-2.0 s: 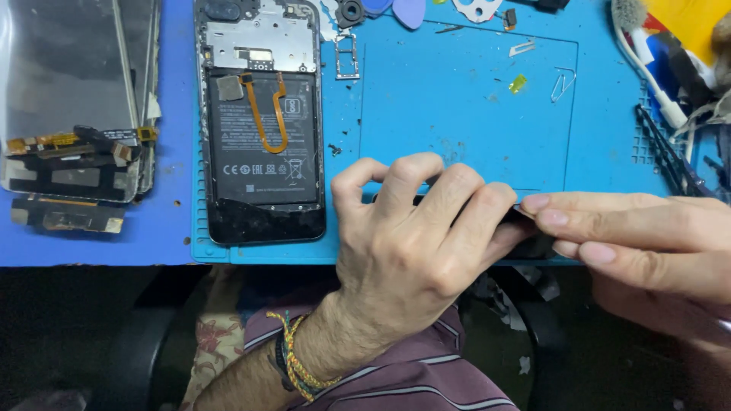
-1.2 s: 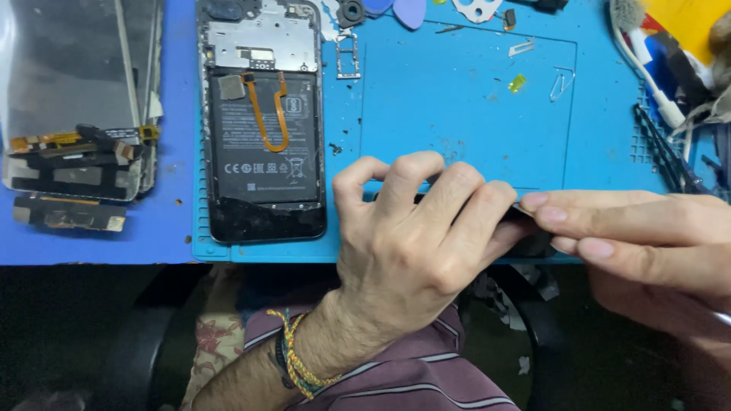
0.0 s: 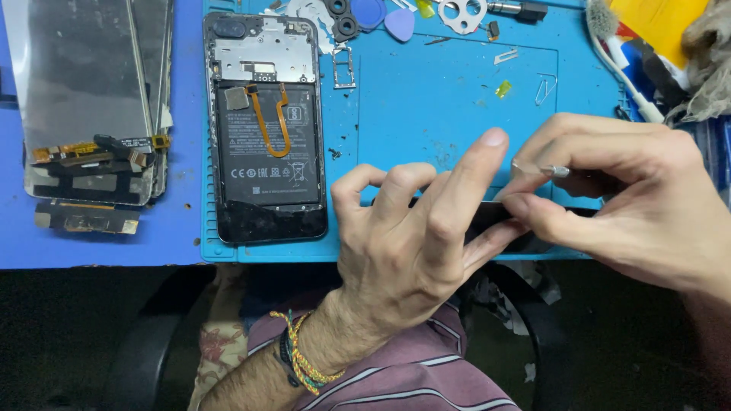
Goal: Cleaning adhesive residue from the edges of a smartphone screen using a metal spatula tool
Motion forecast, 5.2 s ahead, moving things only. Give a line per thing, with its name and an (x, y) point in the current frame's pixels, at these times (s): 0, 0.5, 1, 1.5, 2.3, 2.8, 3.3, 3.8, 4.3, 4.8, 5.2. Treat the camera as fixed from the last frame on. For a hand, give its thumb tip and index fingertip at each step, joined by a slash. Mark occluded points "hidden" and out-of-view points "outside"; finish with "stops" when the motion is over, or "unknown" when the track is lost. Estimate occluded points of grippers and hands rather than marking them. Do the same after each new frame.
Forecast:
black smartphone screen panel: (489, 219) (496, 214) (499, 215) (487, 221) (448, 228) (445, 225) (441, 228) (445, 225) stops
metal spatula tool: (555, 171) (568, 153) (561, 157) (564, 171) (515, 195) (511, 193) (476, 195) (498, 189) (498, 189) (474, 188) (497, 183)
left hand: (532, 202)/(485, 156) (539, 201)/(491, 158) (538, 203)/(494, 163) (511, 228)/(467, 179) (479, 227)/(430, 205) (477, 225)/(407, 203) (468, 220)/(410, 198) (481, 225)/(408, 198) (483, 221)/(407, 203) (479, 224)/(410, 197) (483, 230)/(408, 202)
right hand: (509, 200)/(519, 201) (520, 194)/(546, 217) (512, 194)/(545, 218) (518, 201)/(541, 216) (487, 195)/(479, 208) (477, 192)/(477, 207) (450, 189)/(455, 202) (468, 184)/(461, 201) (468, 182)/(466, 199) (450, 181)/(450, 198) (466, 181)/(466, 197)

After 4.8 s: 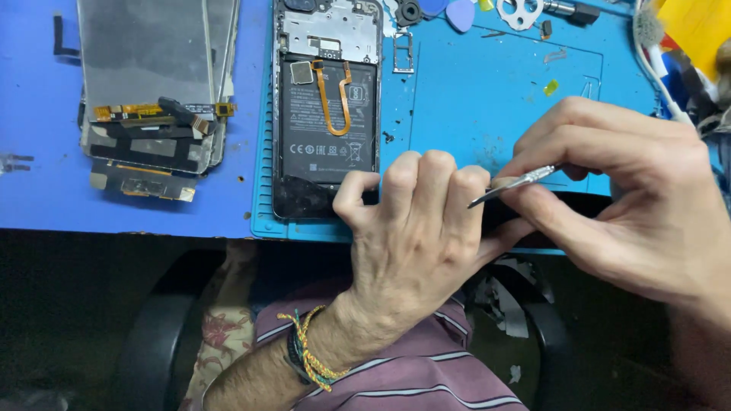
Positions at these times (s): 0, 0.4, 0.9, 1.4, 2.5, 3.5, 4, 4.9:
black smartphone screen panel: (498, 213) (501, 210) (497, 211) (496, 215) (496, 216) (487, 228) (491, 223) (488, 221)
metal spatula tool: (531, 177) (556, 173) (540, 170) (525, 166) (542, 172) (523, 178) (545, 177) (553, 174)
left hand: (537, 212)/(465, 184) (540, 218)/(462, 188) (538, 218)/(460, 192) (543, 224)/(460, 195) (547, 224)/(465, 168) (458, 215)/(461, 170) (458, 210)/(456, 163) (460, 213)/(455, 178)
right hand: (507, 169)/(506, 186) (523, 170)/(521, 186) (505, 177)/(510, 192) (498, 184)/(529, 202) (515, 182)/(528, 196) (495, 187)/(518, 202) (512, 185)/(517, 200) (506, 186)/(513, 201)

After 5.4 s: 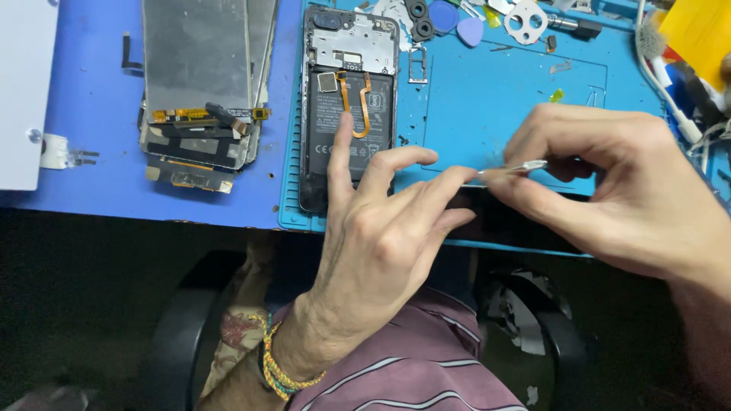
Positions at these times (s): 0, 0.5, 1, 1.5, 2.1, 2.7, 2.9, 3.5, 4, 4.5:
black smartphone screen panel: (491, 215) (492, 222) (491, 216) (492, 217) (490, 219) (493, 219) (491, 220) (489, 220) (491, 221) (515, 224)
metal spatula tool: (528, 167) (508, 172) (531, 167) (527, 169) (528, 159) (520, 160) (514, 159) (515, 163) (504, 173) (496, 174)
left hand: (471, 209)/(466, 174) (468, 209)/(465, 176) (467, 208)/(465, 172) (468, 209)/(462, 174) (469, 211)/(465, 168) (469, 210)/(467, 165) (467, 209)/(467, 163) (466, 210)/(472, 161) (471, 206)/(469, 165) (480, 213)/(495, 164)
right hand: (489, 178)/(514, 197) (483, 183)/(504, 197) (491, 182)/(515, 195) (490, 185)/(511, 199) (489, 183)/(509, 196) (485, 179)/(513, 195) (480, 182)/(500, 197) (484, 182)/(505, 198) (477, 185)/(496, 194) (494, 190)/(484, 187)

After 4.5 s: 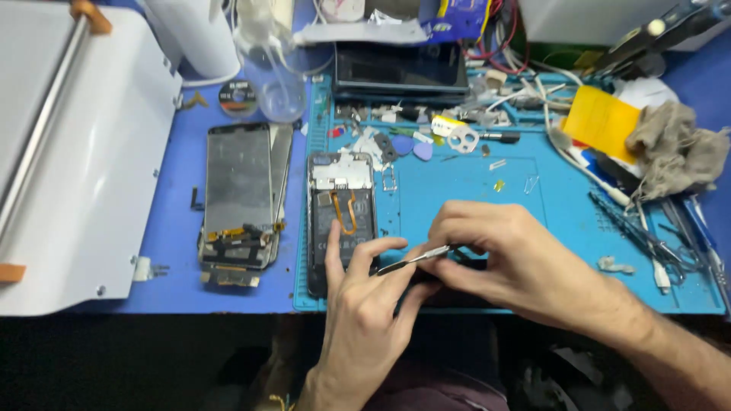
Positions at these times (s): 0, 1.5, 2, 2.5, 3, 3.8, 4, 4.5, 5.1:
black smartphone screen panel: (455, 288) (468, 281) (466, 277) (479, 276) (473, 280) (466, 286) (463, 288) (473, 286) (575, 226)
metal spatula tool: (432, 253) (487, 244) (495, 240) (543, 216) (510, 223) (480, 255) (488, 262) (493, 260) (697, 251)
left hand: (434, 282)/(433, 246) (435, 279)/(427, 243) (436, 276)/(426, 241) (437, 277)/(424, 241) (437, 279)/(427, 243) (433, 279)/(429, 251) (420, 271)/(423, 260) (451, 286)/(431, 252) (618, 184)/(577, 163)
right hand: (431, 265)/(427, 263) (472, 257)/(476, 260) (472, 254)/(472, 256) (524, 231)/(511, 236) (500, 237)/(490, 232) (480, 262)/(473, 256) (475, 273)/(469, 272) (483, 268)/(482, 269) (608, 222)/(621, 230)

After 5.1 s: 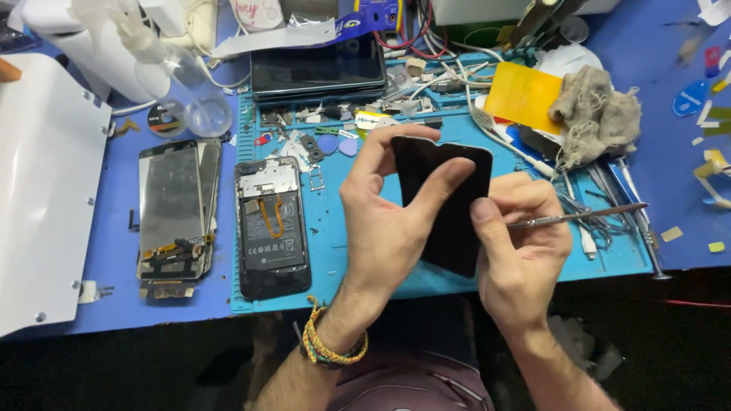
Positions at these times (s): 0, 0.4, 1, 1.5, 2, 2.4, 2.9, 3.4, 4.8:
black smartphone screen panel: (445, 208) (443, 194) (448, 196) (443, 198) (443, 202) (438, 199) (436, 201) (434, 202) (425, 205)
metal spatula tool: (560, 219) (569, 191) (566, 191) (570, 177) (546, 190) (547, 168) (545, 171) (538, 185) (558, 223)
left hand: (467, 164)/(432, 147) (472, 161)/(446, 163) (483, 164)/(448, 174) (470, 157)/(435, 171) (453, 151)/(426, 166) (435, 147)/(409, 168) (433, 147)/(407, 170) (433, 153)/(406, 172) (459, 170)/(426, 181)
right hand: (483, 200)/(496, 206) (499, 180)/(490, 183) (508, 178)/(501, 187) (502, 167)/(492, 181) (487, 172)/(481, 187) (473, 157)/(468, 175) (468, 162)/(464, 179) (469, 172)/(462, 188) (477, 170)/(482, 180)

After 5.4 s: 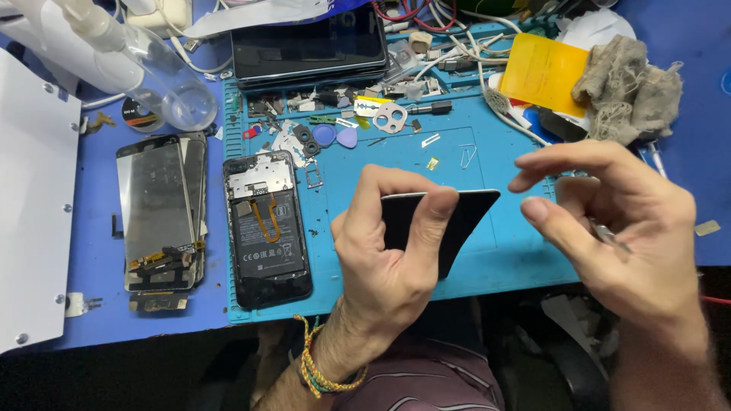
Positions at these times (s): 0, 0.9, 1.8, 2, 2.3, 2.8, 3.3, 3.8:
black smartphone screen panel: (448, 226) (427, 218) (426, 259) (426, 266) (431, 251) (415, 196) (416, 187) (414, 189)
metal spatula tool: (605, 234) (560, 209) hidden hidden hidden (492, 108) (476, 120) (463, 118)
left hand: (448, 196)/(434, 199) (486, 213)/(434, 202) unknown
right hand: (527, 198)/(523, 173) (472, 176)/(477, 189) (473, 167)/(511, 178) (481, 172)/(516, 186) (495, 159)/(523, 174) (458, 138)/(466, 140) (445, 138)/(449, 144) (428, 143)/(431, 145)

